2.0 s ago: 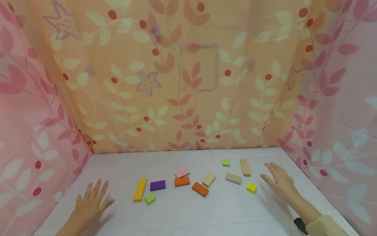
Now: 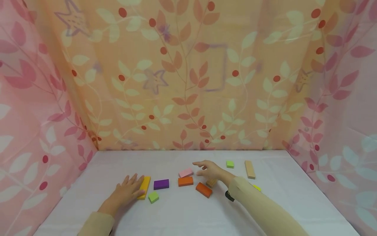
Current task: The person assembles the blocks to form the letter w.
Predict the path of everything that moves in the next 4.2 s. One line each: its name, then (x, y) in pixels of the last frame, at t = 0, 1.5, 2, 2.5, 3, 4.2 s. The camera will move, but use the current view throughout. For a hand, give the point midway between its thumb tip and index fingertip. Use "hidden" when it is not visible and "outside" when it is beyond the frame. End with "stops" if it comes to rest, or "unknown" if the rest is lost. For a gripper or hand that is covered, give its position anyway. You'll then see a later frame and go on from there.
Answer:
pink block: (186, 173) (186, 172) (186, 167) (182, 181) (179, 191) (175, 187)
left hand: (143, 185) (145, 187) (145, 188) (145, 189) (145, 189) (141, 193)
right hand: (194, 170) (189, 173) (189, 170) (186, 187) (182, 198) (175, 187)

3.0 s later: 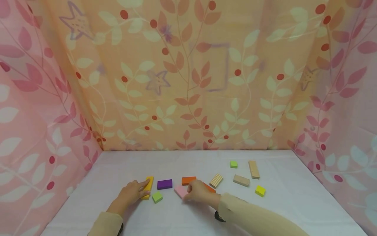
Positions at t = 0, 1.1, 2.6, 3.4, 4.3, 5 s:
pink block: (181, 191) (178, 187) stops
long yellow block: (148, 187) (148, 187) (149, 184) (165, 200) (176, 207) (185, 204)
left hand: (148, 189) (145, 193) (145, 190) (161, 206) (176, 210) (184, 208)
right hand: (185, 198) (178, 188) (177, 187) stops

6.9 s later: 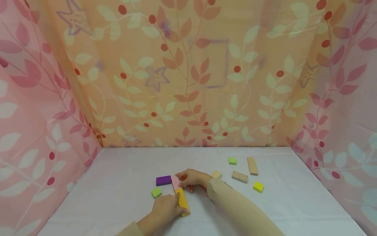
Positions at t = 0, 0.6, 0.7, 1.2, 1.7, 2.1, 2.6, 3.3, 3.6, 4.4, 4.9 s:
small green block: (156, 193) (156, 193) (156, 193) (156, 193) (156, 192) (165, 184) (187, 183) (195, 216) stops
left hand: (182, 207) (183, 206) (183, 207) (182, 210) (182, 210) (182, 210) (179, 199) stops
right hand: (175, 183) (175, 182) (176, 180) (164, 185) (157, 193) (165, 186) (187, 185) (195, 217) (195, 217) (194, 209) (191, 183)

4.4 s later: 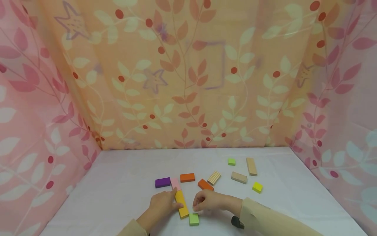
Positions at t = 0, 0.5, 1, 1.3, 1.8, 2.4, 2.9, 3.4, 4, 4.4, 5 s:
purple block: (163, 182) (163, 182) (163, 182) (162, 182) (163, 179) (166, 170) (185, 172) (198, 183) (201, 198) (199, 200) (200, 202)
right hand: (193, 210) (190, 184) (168, 179) (165, 182) (166, 181) (169, 173) (187, 167) (197, 175) (199, 191) (198, 197) (200, 200)

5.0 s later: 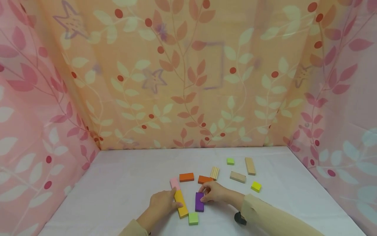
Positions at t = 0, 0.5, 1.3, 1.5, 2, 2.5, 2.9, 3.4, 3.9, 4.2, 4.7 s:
orange block: (187, 177) (187, 177) (187, 177) (187, 177) (187, 177) (187, 177) (187, 177) (187, 177) (188, 177) (190, 178) (198, 178)
orange block: (206, 180) (206, 180) (206, 180) (206, 180) (207, 170) stops
ridged wooden block: (214, 173) (214, 173) (214, 173) (214, 173) (217, 167) stops
right hand: (199, 199) (201, 201) (199, 199) (198, 192) (200, 179) (191, 178) (190, 178) (191, 179) (192, 179) (193, 179) (201, 176)

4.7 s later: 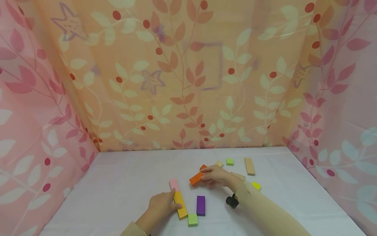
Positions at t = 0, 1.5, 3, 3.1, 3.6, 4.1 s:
orange block: (197, 178) (201, 188) stops
left hand: (176, 201) (177, 201) (179, 200) (182, 198) (200, 198) (204, 200)
right hand: (200, 176) (200, 186) (205, 183) (209, 181) (227, 172) (244, 173)

